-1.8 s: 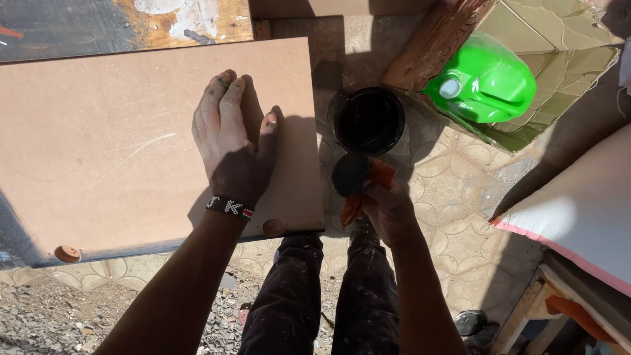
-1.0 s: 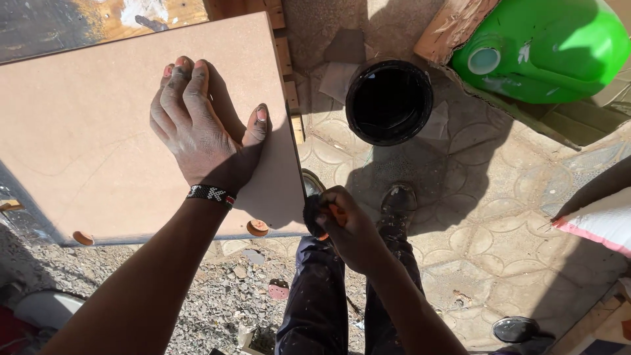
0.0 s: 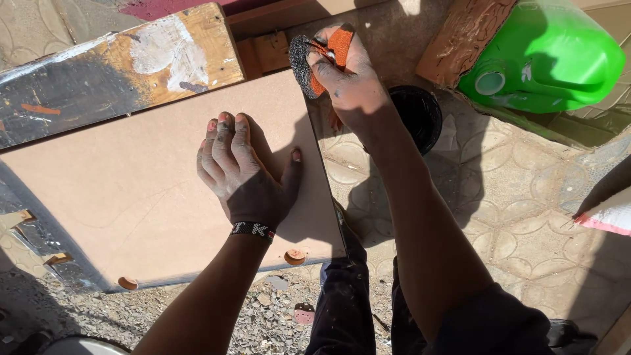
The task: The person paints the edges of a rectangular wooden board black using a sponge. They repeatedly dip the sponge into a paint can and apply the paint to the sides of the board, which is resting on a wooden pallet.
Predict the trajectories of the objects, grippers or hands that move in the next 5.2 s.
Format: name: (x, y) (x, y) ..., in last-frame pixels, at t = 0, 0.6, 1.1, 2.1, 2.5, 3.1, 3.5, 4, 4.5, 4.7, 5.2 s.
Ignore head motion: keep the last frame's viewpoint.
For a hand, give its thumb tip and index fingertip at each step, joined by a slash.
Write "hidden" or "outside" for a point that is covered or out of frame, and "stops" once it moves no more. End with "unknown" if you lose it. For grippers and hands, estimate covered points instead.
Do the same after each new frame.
orange sponge with black paint: (317, 61) (313, 80) (315, 109) (309, 59) (351, 224) (370, 261) (345, 202) (344, 211) (305, 61) (323, 123) (344, 211)
right hand: (317, 63)/(320, 44) (315, 84)/(320, 87) (316, 106)/(326, 114) (311, 62)/(321, 66) (347, 213)/(352, 218) (371, 257)/(372, 248) (352, 205)/(350, 191) (342, 218)/(340, 209) (307, 64)/(305, 57) (317, 123)/(322, 110) (337, 205)/(339, 205)

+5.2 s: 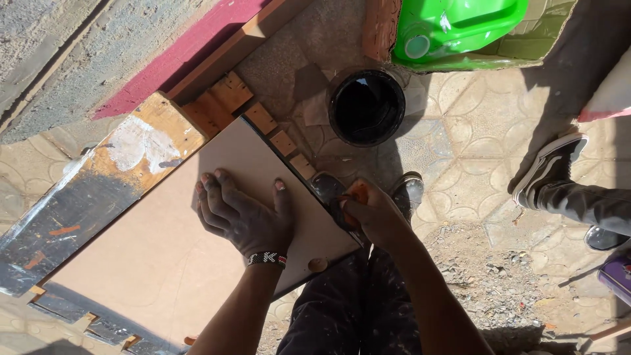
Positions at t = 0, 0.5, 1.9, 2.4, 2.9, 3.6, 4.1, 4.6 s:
orange sponge with black paint: (349, 204) (274, 64) (355, 214) (281, 112) (320, 192) (279, 154) (334, 223) (318, 177)
right hand: (340, 202)/(343, 201) (272, 62)/(275, 52) (336, 201)/(343, 213) (254, 89)/(258, 103) (340, 205)/(319, 192) (291, 174)/(282, 158) (334, 241)/(336, 230) unknown

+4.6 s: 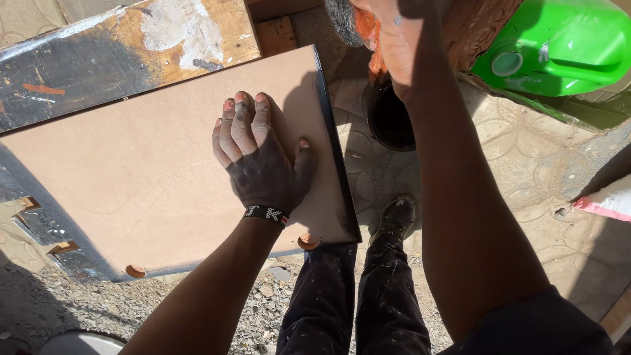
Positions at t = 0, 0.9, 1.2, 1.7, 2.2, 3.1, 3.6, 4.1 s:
rectangular wooden board: (187, 168) (187, 168) (187, 168) (187, 168) (187, 168) (209, 205) (262, 172) (223, 131)
orange sponge with black paint: (348, 164) (353, 73) (344, 109) (386, 239) (369, 210) (326, 126) (428, 195) (377, 222)
left hand: (303, 142)/(259, 100) (301, 153)/(262, 109) (303, 153)/(263, 110) (308, 144)/(264, 107) (309, 150)/(266, 109) (286, 160)/(244, 115) (402, 192)/(386, 182) (345, 192)/(339, 202)

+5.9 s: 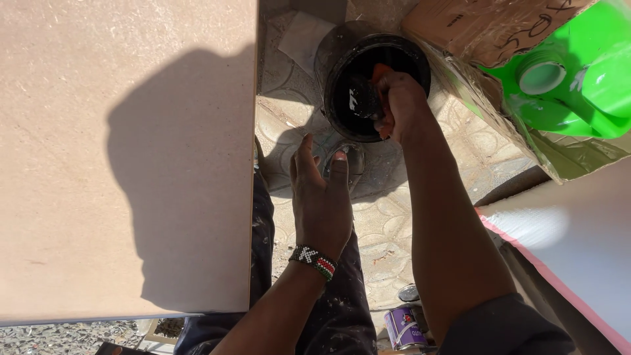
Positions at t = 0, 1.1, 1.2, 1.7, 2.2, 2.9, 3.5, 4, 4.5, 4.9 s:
orange sponge with black paint: (370, 96) (357, 209) (335, 229) (271, 221) (261, 169) (263, 238) (270, 44) (276, 135) (283, 340) (266, 260)
left hand: (339, 155)/(310, 136) (248, 268)/(259, 215) (186, 235)/(170, 183) (167, 127)/(17, 13) (179, 141)/(5, 13) (152, 120)/outside (153, 116)/outside (148, 119)/(3, 4) (185, 125)/(18, 4) (161, 120)/(8, 2)
right hand: (380, 89)/(388, 94) (376, 213)/(350, 194) (353, 245)/(340, 200) (272, 231)/(279, 206) (261, 188)/(268, 178) (264, 246)/(266, 248) (265, 66)/(278, 65) (273, 139)/(285, 143) (276, 338)/(271, 326) (258, 270)/(274, 262)

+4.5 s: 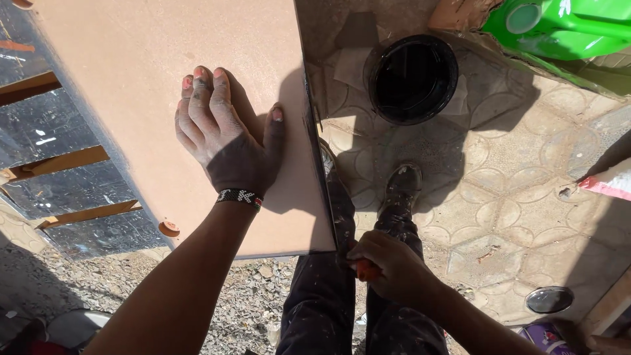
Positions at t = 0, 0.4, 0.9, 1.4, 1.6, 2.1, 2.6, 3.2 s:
orange sponge with black paint: (363, 266) (342, 211) (321, 119) (326, 95) (318, 115) (353, 247) (317, 112) (322, 100)
left hand: (276, 108)/(216, 75) (266, 107)/(214, 75) (267, 108)/(215, 79) (265, 110)/(212, 79) (267, 109)/(213, 76) (264, 110)/(211, 77) (259, 107)/(208, 75) (260, 106)/(209, 75)
right hand: (358, 266)/(352, 255) (337, 219)/(347, 213) (319, 121)/(334, 122) (332, 98)/(325, 92) (315, 110)/(312, 114) (346, 233)/(344, 239) (323, 125)/(323, 125) (327, 101)/(334, 106)

